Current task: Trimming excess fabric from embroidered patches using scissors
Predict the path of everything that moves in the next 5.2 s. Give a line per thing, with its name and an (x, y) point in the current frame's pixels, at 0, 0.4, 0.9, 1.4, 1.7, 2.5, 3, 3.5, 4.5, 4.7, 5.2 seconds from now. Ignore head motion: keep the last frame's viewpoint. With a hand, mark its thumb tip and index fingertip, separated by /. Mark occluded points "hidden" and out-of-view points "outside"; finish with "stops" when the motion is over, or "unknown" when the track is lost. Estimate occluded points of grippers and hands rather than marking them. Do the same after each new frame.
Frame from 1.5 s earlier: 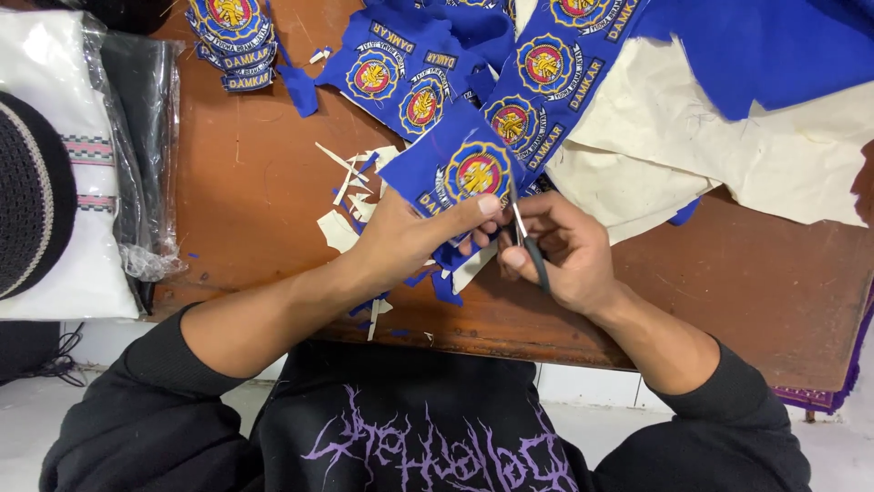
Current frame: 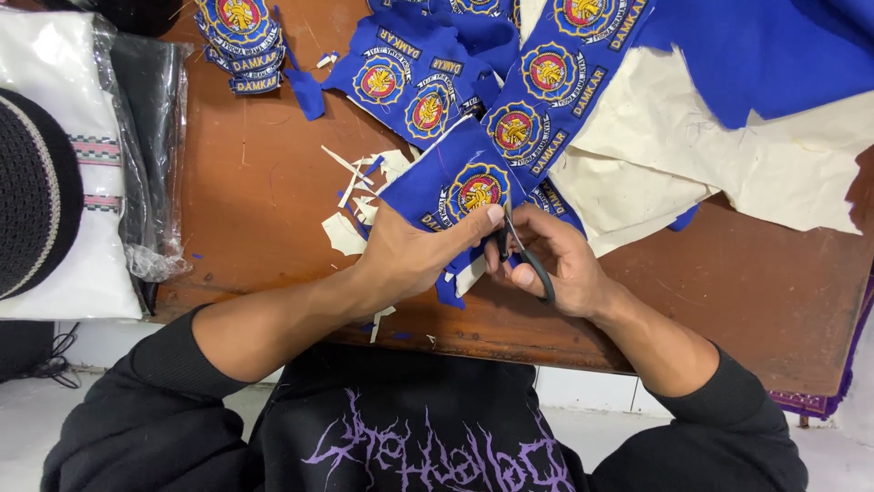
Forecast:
blue embroidered DAMKAR patch: (457, 183) (460, 185) (460, 182) (459, 182) (457, 180) (456, 179) (458, 181) (457, 181) (465, 209) (467, 215) (454, 221)
left hand: (498, 200)/(496, 192) (498, 201)/(497, 190) (500, 200)/(499, 189) (486, 203)/(488, 188) (484, 203)/(485, 192) (495, 205)/(485, 192) (496, 206)/(489, 189) (494, 206)/(491, 182) (416, 134)/(484, 164) (491, 213)/(489, 178) (471, 184)/(470, 175)
right hand: (514, 274)/(489, 239) (516, 275)/(495, 238) (521, 271)/(494, 239) (518, 270)/(492, 237) (516, 272)/(491, 237) (512, 267)/(488, 231) (521, 272)/(492, 235) (512, 268)/(490, 230) (528, 270)/(503, 231) (522, 278)/(502, 240) (514, 279)/(504, 226)

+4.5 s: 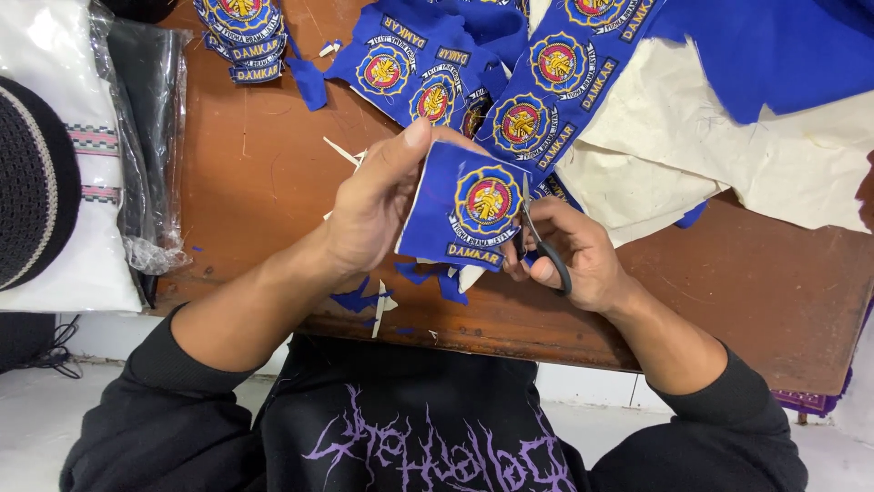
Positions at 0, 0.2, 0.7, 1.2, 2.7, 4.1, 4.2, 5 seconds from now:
left hand: (420, 128)/(489, 159) (496, 210)/(494, 174) (476, 180)/(474, 171) (483, 200)/(464, 159) (487, 212)/(484, 208) (496, 218)/(490, 213) (499, 223)/(491, 217) (493, 222)/(488, 210)
right hand: (532, 268)/(507, 228) (525, 276)/(505, 237) (517, 277)/(507, 223) (519, 271)/(514, 224) (529, 275)/(508, 223) (537, 287)/(512, 228) (533, 284)/(512, 227) (528, 283)/(505, 229)

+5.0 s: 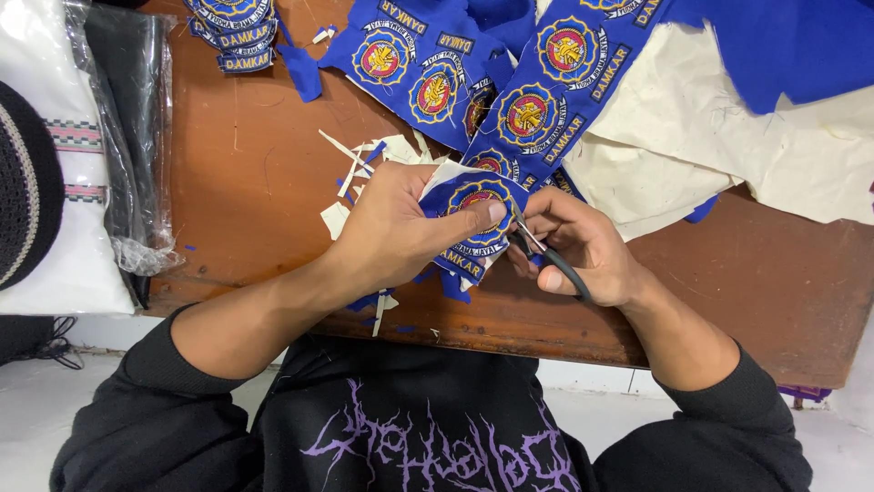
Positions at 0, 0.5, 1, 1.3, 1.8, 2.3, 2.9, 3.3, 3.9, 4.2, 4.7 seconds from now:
left hand: (499, 222)/(494, 207) (497, 218)/(488, 206) (499, 213)/(494, 205) (492, 209)/(490, 204) (491, 209)/(489, 204) (488, 214)/(485, 208) (498, 205)/(494, 198) (499, 205)/(492, 192) (499, 203)/(497, 192) (498, 205)/(497, 196) (501, 221)/(500, 213)
right hand: (536, 286)/(511, 228) (535, 283)/(511, 229) (533, 279)/(507, 225) (537, 282)/(508, 223) (530, 281)/(505, 219) (524, 281)/(507, 219) (526, 277)/(506, 216) (523, 274)/(509, 213) (522, 271)/(509, 212) (521, 271)/(508, 213) (525, 278)/(505, 214)

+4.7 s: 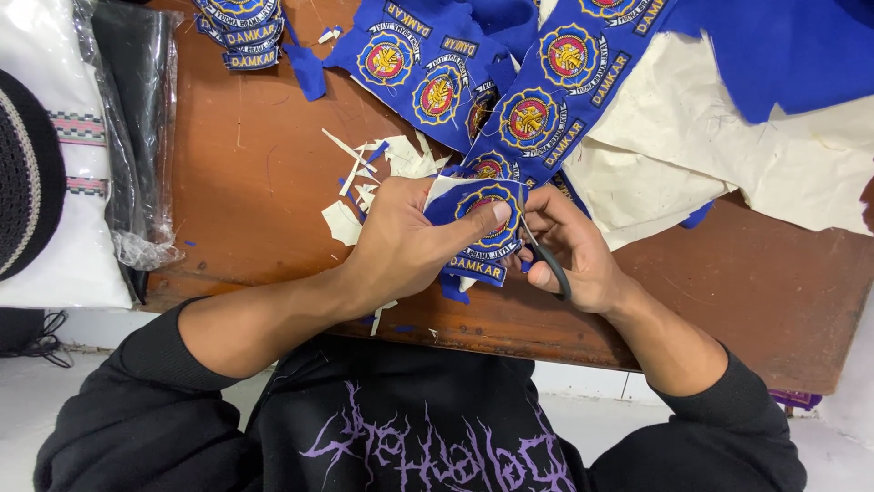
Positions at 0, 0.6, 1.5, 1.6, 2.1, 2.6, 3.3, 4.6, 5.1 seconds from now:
left hand: (503, 221)/(502, 213) (507, 215)/(509, 208) (506, 213)/(502, 209) (507, 212)/(503, 207) (512, 218)/(506, 212) (492, 210)/(491, 203) stops
right hand: (525, 278)/(506, 215) (520, 273)/(504, 215) (517, 267)/(506, 212) (517, 267)/(507, 212) (515, 269)/(505, 214) (525, 273)/(507, 217) (530, 276)/(514, 229) (535, 286)/(509, 237) (531, 284)/(508, 236)

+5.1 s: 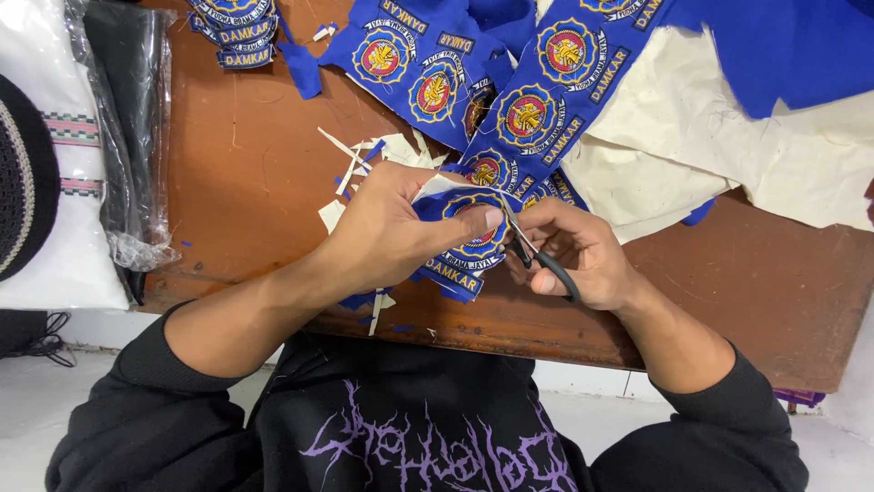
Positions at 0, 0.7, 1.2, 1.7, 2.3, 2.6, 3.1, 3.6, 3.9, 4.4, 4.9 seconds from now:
left hand: (484, 215)/(485, 208) (482, 218)/(482, 208) (487, 222)/(487, 212) (492, 225)/(494, 215) (489, 225)/(491, 213) (493, 221)/(493, 208) (488, 222)/(486, 211) (484, 230)/(478, 219) (488, 233)/(483, 226) (493, 237)/(488, 228) (491, 242)/(483, 231)
right hand: (528, 283)/(505, 234) (530, 284)/(507, 236) (531, 284)/(507, 235) (532, 287)/(504, 231) (533, 290)/(507, 230) (534, 287)/(509, 228) (532, 292)/(507, 233) (531, 294)/(506, 238) (534, 297)/(502, 241) (539, 301)/(500, 244) (537, 304)/(503, 246)

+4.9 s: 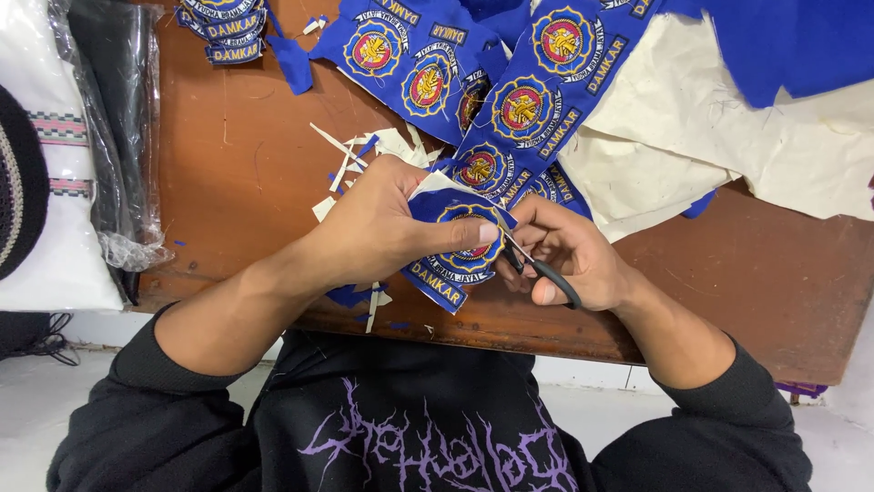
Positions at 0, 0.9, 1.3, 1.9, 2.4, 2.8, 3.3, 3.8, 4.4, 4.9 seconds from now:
left hand: (486, 239)/(479, 227) (500, 234)/(494, 226) (506, 233)/(501, 223) (497, 222)/(504, 215) (491, 211)/(503, 216) (487, 211)/(501, 224) (487, 210)/(500, 222) (490, 210)/(504, 217) (490, 206)/(495, 197) (491, 206)/(495, 199)
right hand: (533, 301)/(500, 242) (533, 295)/(499, 236) (531, 292)/(501, 229) (519, 285)/(503, 225) (511, 272)/(501, 220) (512, 275)/(498, 224) (508, 268)/(497, 215) (509, 268)/(500, 218) stops

